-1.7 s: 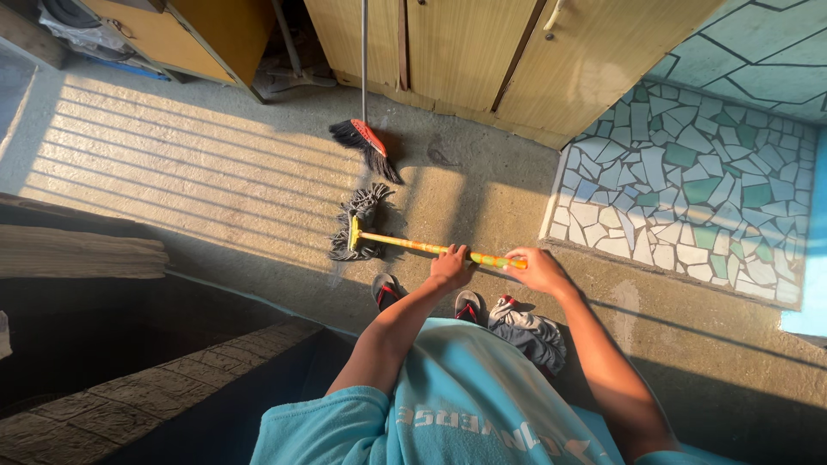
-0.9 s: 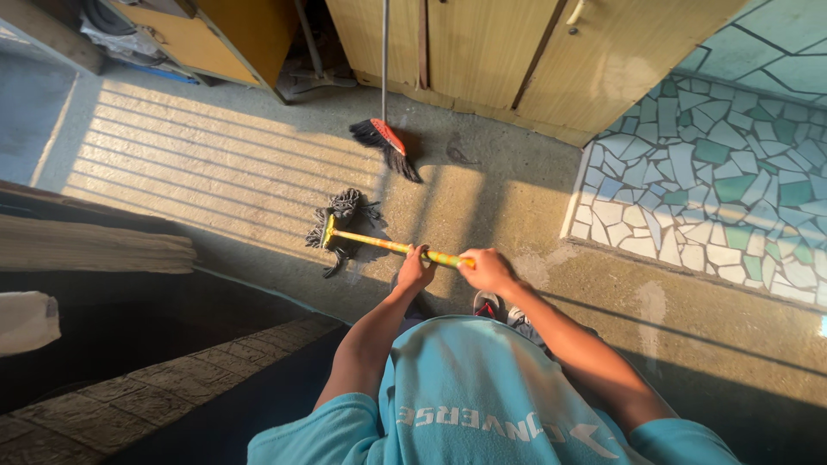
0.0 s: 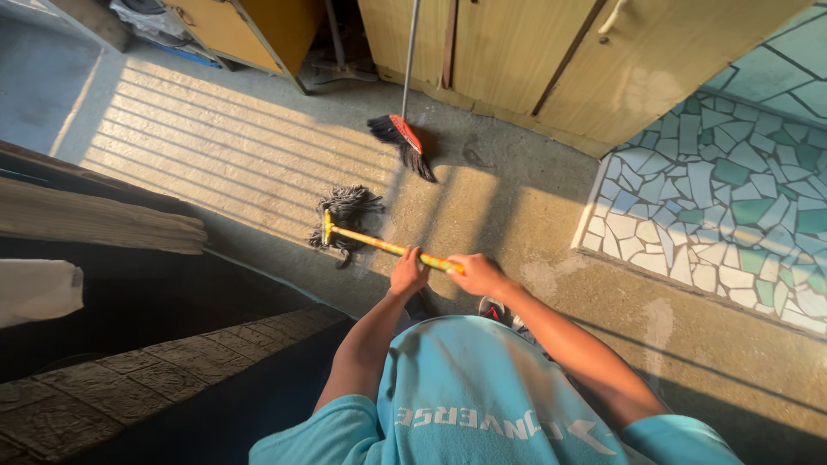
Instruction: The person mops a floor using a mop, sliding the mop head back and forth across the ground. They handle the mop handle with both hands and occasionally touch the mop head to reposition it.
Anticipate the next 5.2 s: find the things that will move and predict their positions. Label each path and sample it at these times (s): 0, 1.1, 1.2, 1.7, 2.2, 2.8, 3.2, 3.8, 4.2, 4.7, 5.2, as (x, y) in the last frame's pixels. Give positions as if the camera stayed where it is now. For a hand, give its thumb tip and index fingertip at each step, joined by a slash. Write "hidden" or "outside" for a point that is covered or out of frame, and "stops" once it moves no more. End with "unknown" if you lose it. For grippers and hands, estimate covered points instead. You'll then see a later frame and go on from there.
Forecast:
string mop with yellow handle: (371, 240) (409, 230) (404, 232) (378, 226) (349, 233) (291, 245) (338, 244) (440, 240) (410, 227) (322, 228) (351, 224)
left hand: (431, 263)/(421, 246) (473, 258)/(469, 241) (466, 253)/(462, 238) (446, 243)/(442, 232) (423, 266)/(420, 254) (351, 276)/(340, 255) (410, 281)/(396, 251) (519, 282)/(516, 251) (479, 263)/(482, 233) (396, 245)/(392, 233) (427, 253)/(412, 224)
right hand: (449, 273)/(449, 261) (500, 256)/(500, 254) (488, 251)/(488, 250) (476, 251)/(479, 241) (437, 276)/(434, 260) (364, 282)/(359, 268) (426, 276)/(418, 265) (551, 280)/(544, 264) (512, 254)/(508, 241) (417, 246)/(415, 238) (428, 258)/(430, 250)

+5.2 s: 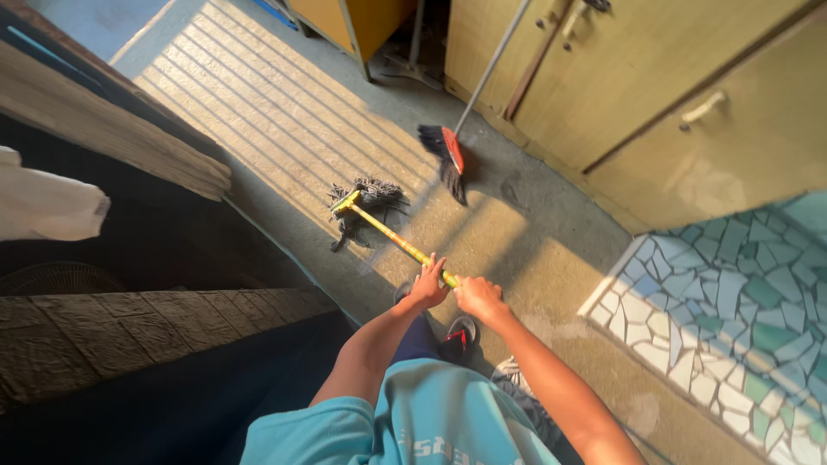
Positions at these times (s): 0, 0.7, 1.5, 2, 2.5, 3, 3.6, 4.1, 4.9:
string mop with yellow handle: (389, 232) (470, 287) (465, 267) (471, 282) (380, 242) (303, 187) (310, 199) (418, 253) (357, 234)
left hand: (453, 284)/(447, 251) (528, 342)/(525, 334) (522, 312)/(522, 303) (538, 326)/(539, 316) (439, 290)/(439, 273) (356, 225)/(353, 209) (351, 217)/(345, 215) (455, 266)/(449, 269) (398, 248)/(395, 252)
right hand: (456, 291)/(459, 283) (559, 366)/(553, 344) (565, 343)/(562, 324) (578, 352)/(572, 333) (445, 304)/(448, 294) (362, 245)/(365, 238) (372, 247)/(374, 243) (496, 317)/(497, 310) (418, 291)/(422, 285)

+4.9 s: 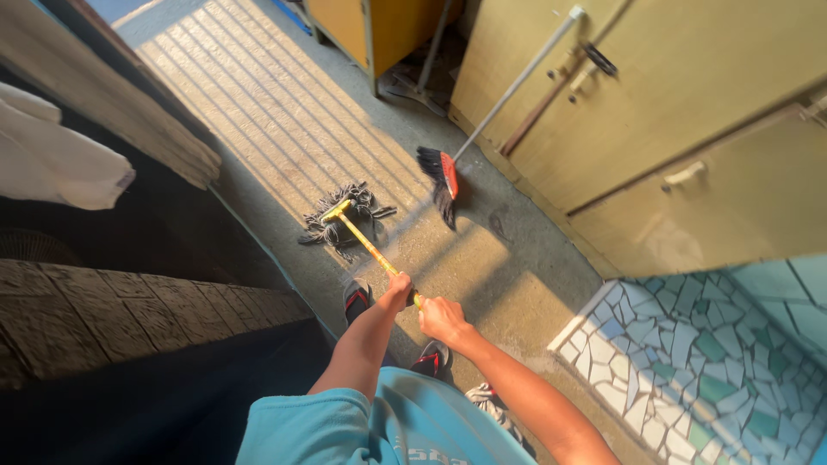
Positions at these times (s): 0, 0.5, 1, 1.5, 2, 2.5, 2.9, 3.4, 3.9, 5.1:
string mop with yellow handle: (368, 245) (307, 198) (353, 223) (417, 265) (360, 235) (370, 228) (400, 246) (366, 225) (343, 214) (343, 219)
left hand: (405, 266)/(400, 269) (347, 230)/(338, 217) (406, 274)/(391, 254) (465, 324)/(465, 294) (395, 288)/(397, 260) (423, 284)/(414, 251) (450, 304)/(451, 292) (408, 275)/(409, 262) (388, 266)/(387, 242) (381, 268)/(381, 245)
right hand: (421, 313)/(425, 308) (357, 246)/(363, 248) (413, 283)/(416, 276) (491, 334)/(488, 318) (408, 296)/(410, 292) (434, 294)/(438, 276) (471, 323)/(474, 307) (420, 292)/(424, 278) (393, 287)/(396, 272) (384, 284)/(389, 272)

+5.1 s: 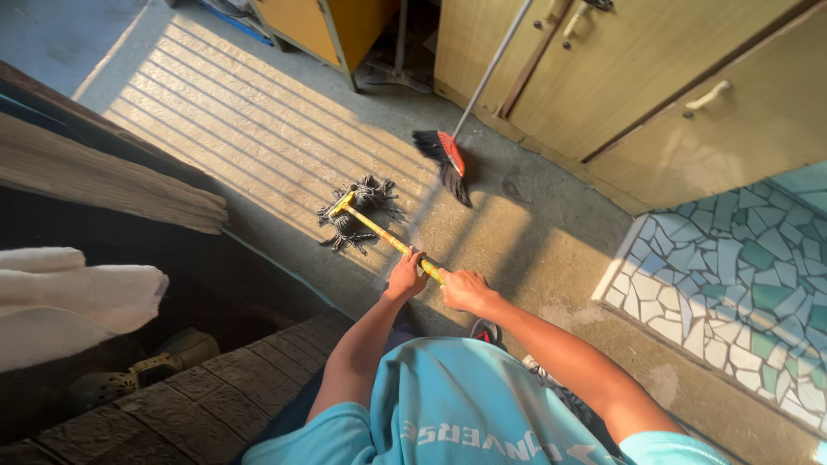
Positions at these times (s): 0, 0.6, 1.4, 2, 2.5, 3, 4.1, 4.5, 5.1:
string mop with yellow handle: (382, 232) (421, 239) (378, 224) (453, 260) (384, 229) (370, 221) (439, 247) (360, 222) (428, 246)
left hand: (431, 270)/(425, 247) (491, 281)/(489, 264) (439, 267)/(428, 244) (519, 304)/(515, 297) (439, 271)/(436, 251) (431, 262)/(421, 237) (490, 282)/(485, 268) (415, 263)/(402, 234) (496, 284)/(495, 260)
right hand: (443, 289)/(444, 274) (524, 304)/(513, 277) (456, 287)/(450, 267) (562, 335)/(555, 312) (457, 291)/(452, 273) (445, 280)/(439, 262) (518, 302)/(511, 286) (434, 276)/(430, 260) (521, 303)/(516, 283)

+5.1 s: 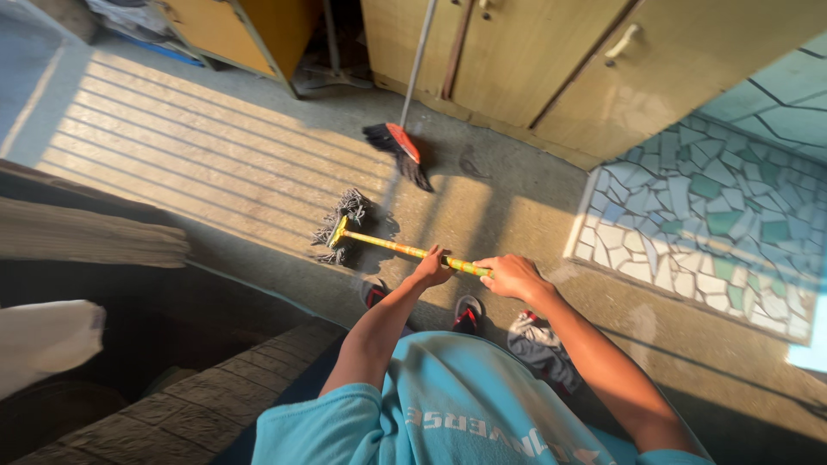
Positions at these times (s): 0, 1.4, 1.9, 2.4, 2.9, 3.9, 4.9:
string mop with yellow handle: (389, 244) (377, 234) (386, 237) (300, 216) (343, 237) (320, 241) (388, 252)
left hand: (462, 267)/(457, 245) (443, 268)/(439, 244) (458, 269)/(455, 267) (347, 241)/(342, 223) (386, 248)/(400, 251) (357, 255)/(352, 255) (435, 263)/(415, 263)
right hand: (484, 279)/(476, 262) (477, 269)/(465, 251) (482, 288)/(475, 269) (371, 266)/(369, 260) (436, 282)/(431, 284) (394, 298)/(391, 293) (473, 306)/(465, 290)

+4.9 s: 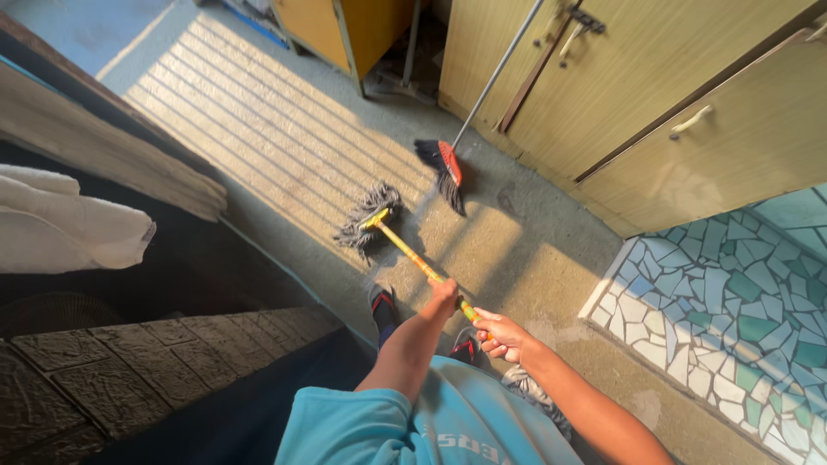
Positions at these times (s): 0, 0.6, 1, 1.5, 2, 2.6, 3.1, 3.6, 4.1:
string mop with yellow handle: (410, 253) (390, 238) (411, 235) (398, 228) (378, 209) (470, 254) (465, 243) (395, 212) (419, 246)
left hand: (452, 276)/(432, 272) (442, 291)/(436, 263) (467, 283)/(462, 268) (447, 278)/(446, 270) (425, 257)/(421, 247) (509, 321)/(512, 314) (507, 296)/(509, 286) (417, 274)/(425, 258) (444, 316)/(452, 298)
right hand: (478, 325)/(474, 308) (457, 294)/(448, 272) (482, 301)/(473, 284) (460, 293)/(450, 279) (434, 278)/(426, 258) (527, 344)/(523, 319) (528, 313)/(527, 296) (429, 295)/(427, 276) (453, 340)/(448, 318)

